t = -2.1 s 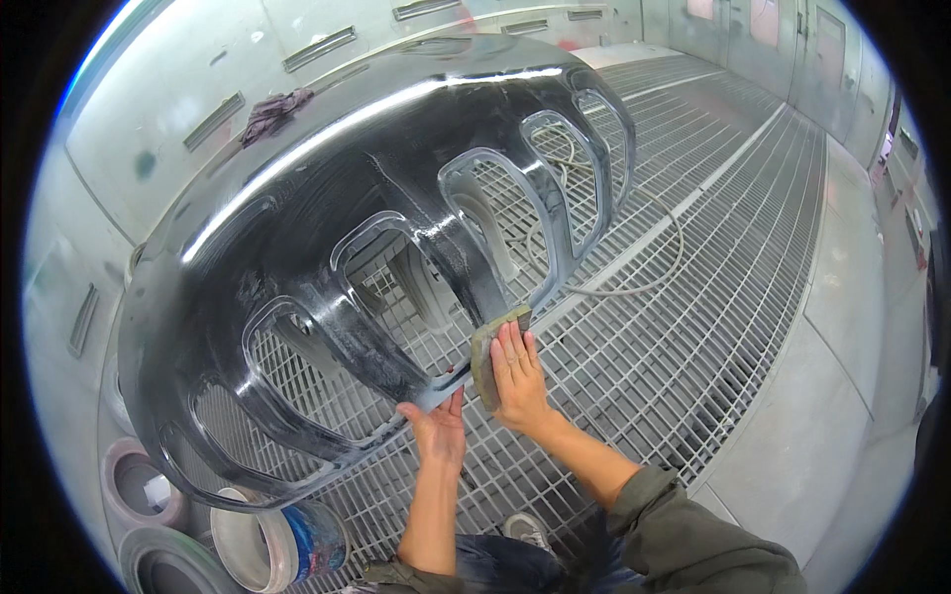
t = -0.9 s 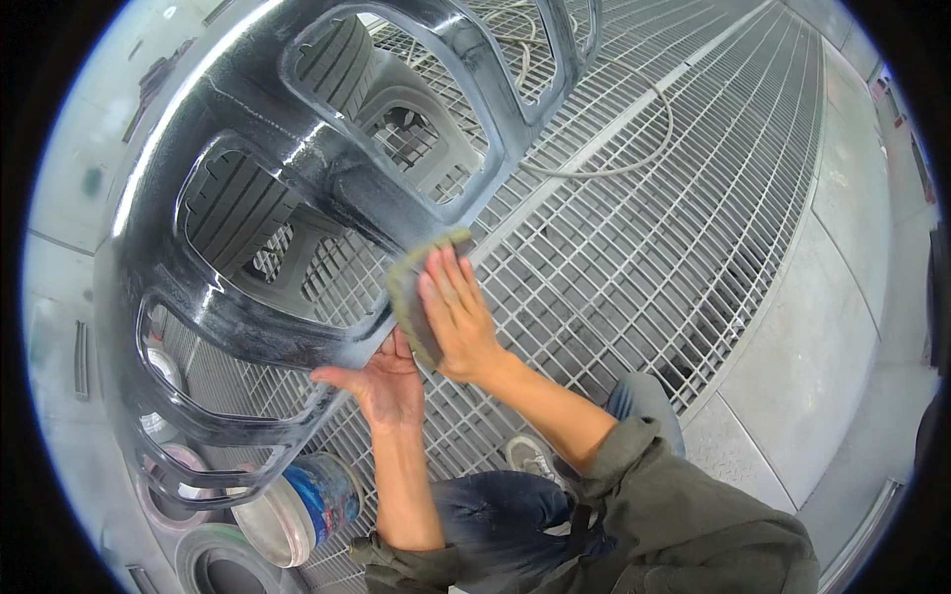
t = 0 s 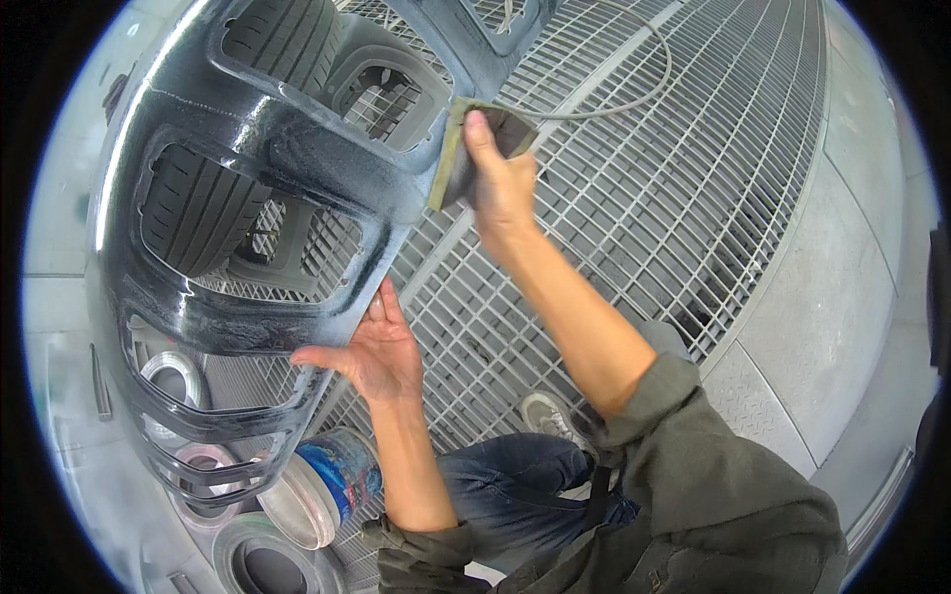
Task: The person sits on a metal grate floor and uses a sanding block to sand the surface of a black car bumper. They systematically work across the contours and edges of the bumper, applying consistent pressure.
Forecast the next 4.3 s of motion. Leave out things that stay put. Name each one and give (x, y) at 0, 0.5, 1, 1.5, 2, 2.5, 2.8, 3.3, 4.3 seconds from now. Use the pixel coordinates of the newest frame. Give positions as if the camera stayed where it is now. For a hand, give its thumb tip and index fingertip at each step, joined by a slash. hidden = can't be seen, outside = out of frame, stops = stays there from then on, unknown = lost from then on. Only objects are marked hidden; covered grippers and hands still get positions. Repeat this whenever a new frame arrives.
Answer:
gray and olive sanding sponge: (478, 148) (458, 195) (413, 250) (453, 216) (505, 229) (500, 41) outside (474, 38) (474, 62)
left hand: (290, 360)/(325, 270) (284, 366)/(314, 273) (281, 367)/(318, 275) (288, 363)/(318, 275) (298, 366)/(334, 272) (342, 296)/(378, 226) (357, 285)/(399, 240) (354, 292)/(400, 247) (344, 293)/(394, 244)
right hand: (476, 126)/(463, 127) (434, 165)/(439, 154) (389, 234)/(395, 226) (416, 200)/(423, 199) (474, 217)/(489, 205) (457, 39)/(489, 26) outside (438, 37)/(468, 31) (449, 39)/(474, 35)

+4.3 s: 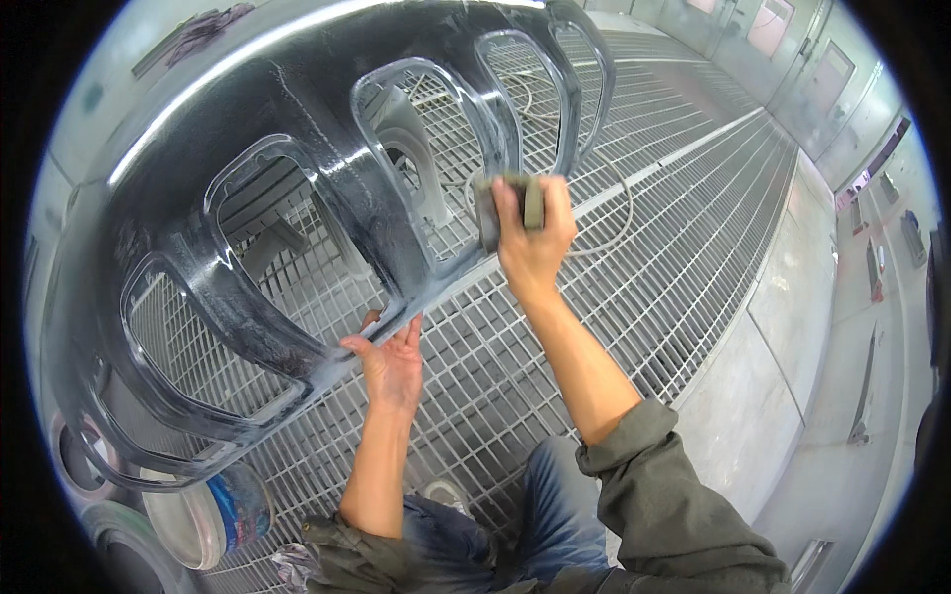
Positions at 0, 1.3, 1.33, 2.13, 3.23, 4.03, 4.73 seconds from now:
gray and olive sanding sponge: (508, 206) (468, 65) (467, 70) (418, 88) (519, 267) (424, 161) (481, 310)
left hand: (336, 341)/(383, 316) (352, 326)/(386, 302) (351, 328)/(385, 301) (365, 316)/(395, 300) (352, 324)/(386, 304) (359, 325)/(393, 302) (336, 334)/(379, 297)
right hand: (500, 181)/(518, 187) (487, 85)/(463, 41) (472, 102)/(445, 61) (440, 117)/(393, 91) (539, 257)/(536, 229) (403, 143)/(419, 132) (468, 297)/(479, 293)

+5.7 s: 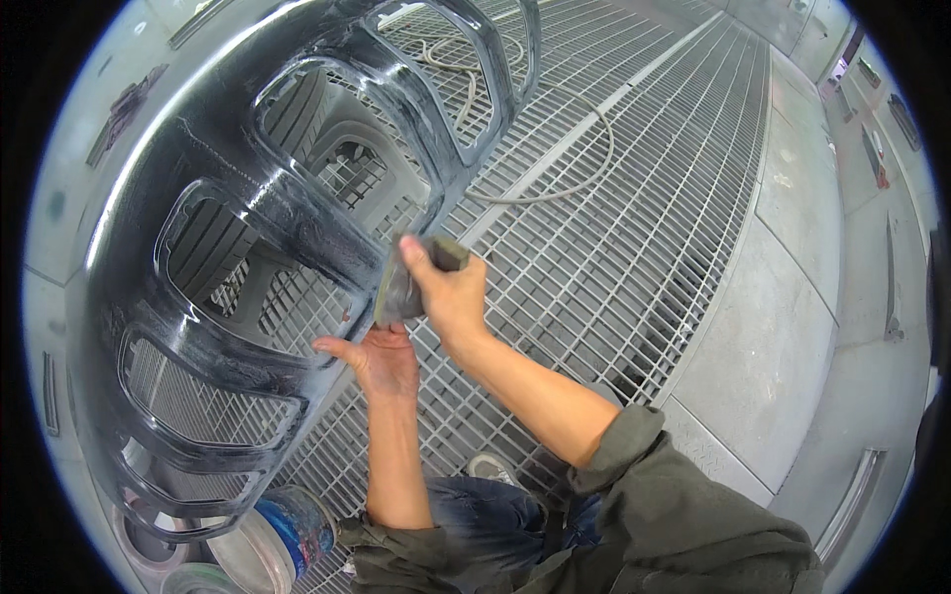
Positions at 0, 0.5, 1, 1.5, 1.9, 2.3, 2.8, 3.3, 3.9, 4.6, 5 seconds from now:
gray and olive sanding sponge: (416, 273) (427, 270) (410, 262) (386, 225) (302, 130) (424, 43) (300, 94) (458, 146) (417, 115) (466, 201) (466, 216)
left hand: (308, 343)/(352, 283) (305, 343)/(352, 279) (308, 345)/(351, 280) (319, 340)/(363, 302) (328, 334)/(368, 311) (339, 330)/(368, 300) (338, 329)/(368, 299) (340, 324)/(371, 294) (337, 339)/(372, 299) (329, 341)/(370, 301) (324, 345)/(369, 306)
right hand: (404, 238)/(408, 246) (403, 247)/(423, 261) (388, 242)/(419, 246) (354, 207)/(390, 210) (269, 116)/(313, 107) (388, 44)/(408, 14) (345, 94)/(288, 93) (467, 167)/(439, 146) (388, 108)/(421, 93) (455, 181)/(470, 180) (450, 189)/(469, 188)

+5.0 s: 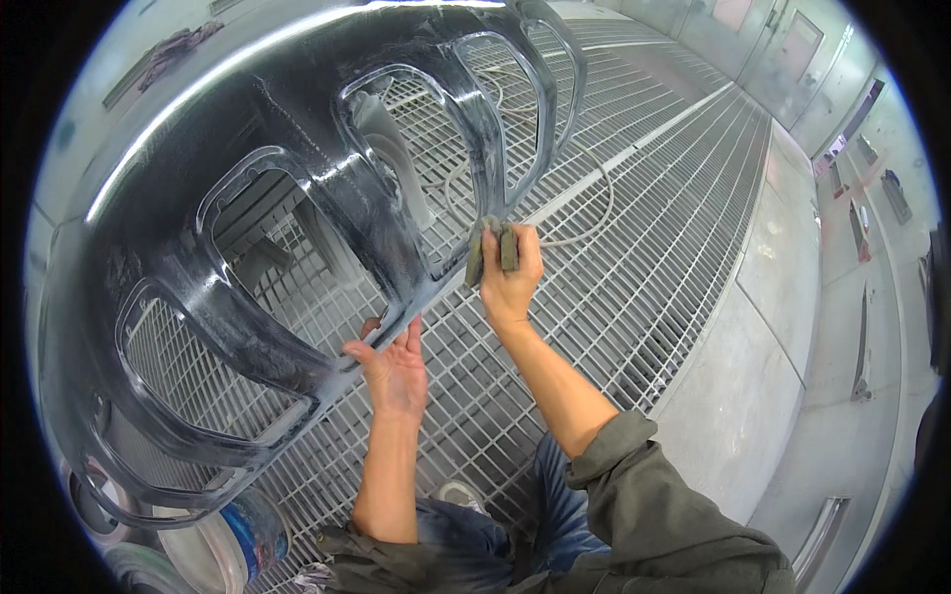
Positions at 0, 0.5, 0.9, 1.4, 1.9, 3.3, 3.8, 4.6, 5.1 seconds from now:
gray and olive sanding sponge: (492, 249) (537, 259) (444, 104) (482, 237) (461, 255) (450, 267) (453, 260) (473, 243) (480, 237)
left hand: (337, 348)/(383, 318) (328, 347)/(371, 317) (335, 347)/(377, 312) (333, 343)/(372, 303) (317, 346)/(365, 291) (310, 347)/(367, 288) (306, 347)/(365, 293) (309, 348)/(351, 290) (307, 348)/(349, 291)
right hand: (481, 222)/(499, 224) (541, 261)/(556, 247) (419, 142)/(434, 69) (448, 265)/(482, 218) (430, 272)/(471, 233) (422, 295)/(460, 250) (425, 285)/(467, 241) (444, 279)/(482, 222) (454, 270)/(486, 217)

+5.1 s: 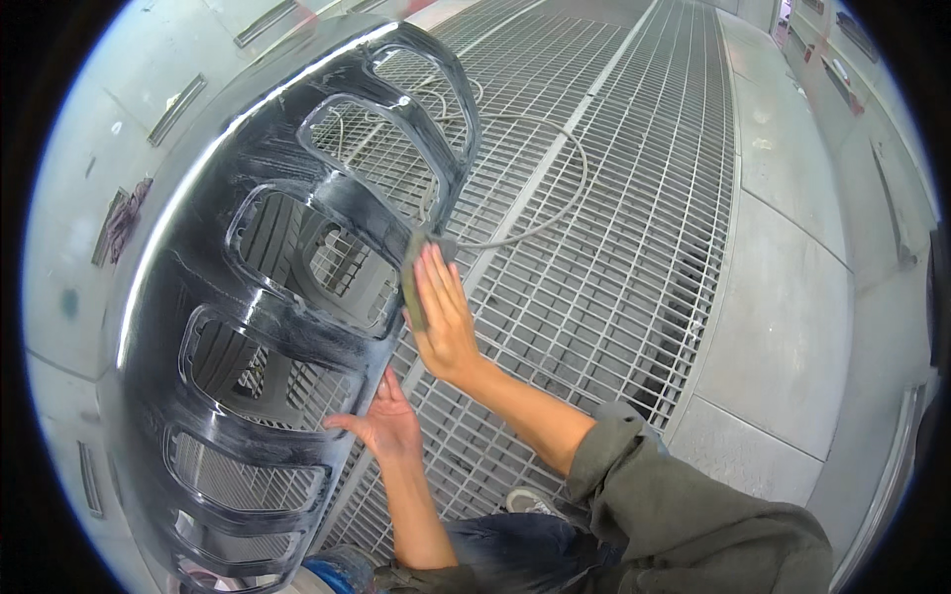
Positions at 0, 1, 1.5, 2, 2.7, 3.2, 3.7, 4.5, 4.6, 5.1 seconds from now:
gray and olive sanding sponge: (423, 276) (442, 189) (513, 187) (506, 316) (536, 256) (506, 243) (477, 219) (427, 107) (380, 93) (423, 120)
left hand: (318, 423)/(344, 360) (325, 427)/(356, 362) (339, 416)/(372, 351) (492, 336)/(495, 326) (504, 298)/(505, 288) (386, 338)/(396, 336) (375, 329)/(395, 310) (391, 326)/(404, 308) (388, 335)/(402, 319) (390, 331)/(402, 319)
right hand: (415, 314)/(418, 258) (434, 219)/(437, 171) (529, 159)/(517, 170) (516, 299)/(520, 279) (557, 239)/(508, 238) (504, 254)/(479, 232) (451, 206)/(459, 209) (395, 113)/(414, 96) (359, 107)/(375, 90) (396, 131)/(413, 119)

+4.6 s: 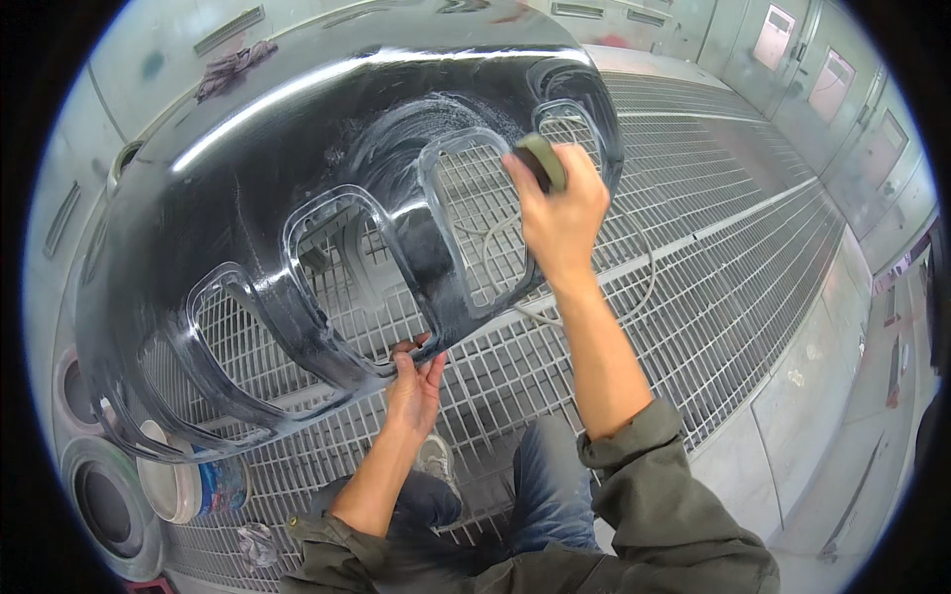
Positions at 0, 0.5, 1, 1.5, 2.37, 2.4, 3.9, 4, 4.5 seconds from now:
gray and olive sanding sponge: (536, 163) (553, 215) (565, 284) (548, 265) (507, 129) (505, 131) (553, 189) (561, 219) (499, 329)
left hand: (391, 354)/(411, 344) (395, 350)/(411, 342) (385, 349)/(404, 339) (382, 348)/(405, 337) (399, 344)/(416, 340) (399, 345)/(417, 340) (397, 333)/(422, 329) (398, 334)/(423, 330) (393, 328)/(411, 326)
right hand: (509, 161)/(534, 157) (523, 206)/(546, 206) (538, 276)/(549, 266) (527, 252)/(545, 252) (490, 139)/(503, 127) (487, 139)/(498, 125) (527, 190)/(543, 181) (535, 215)/(551, 207) (485, 303)/(490, 305)

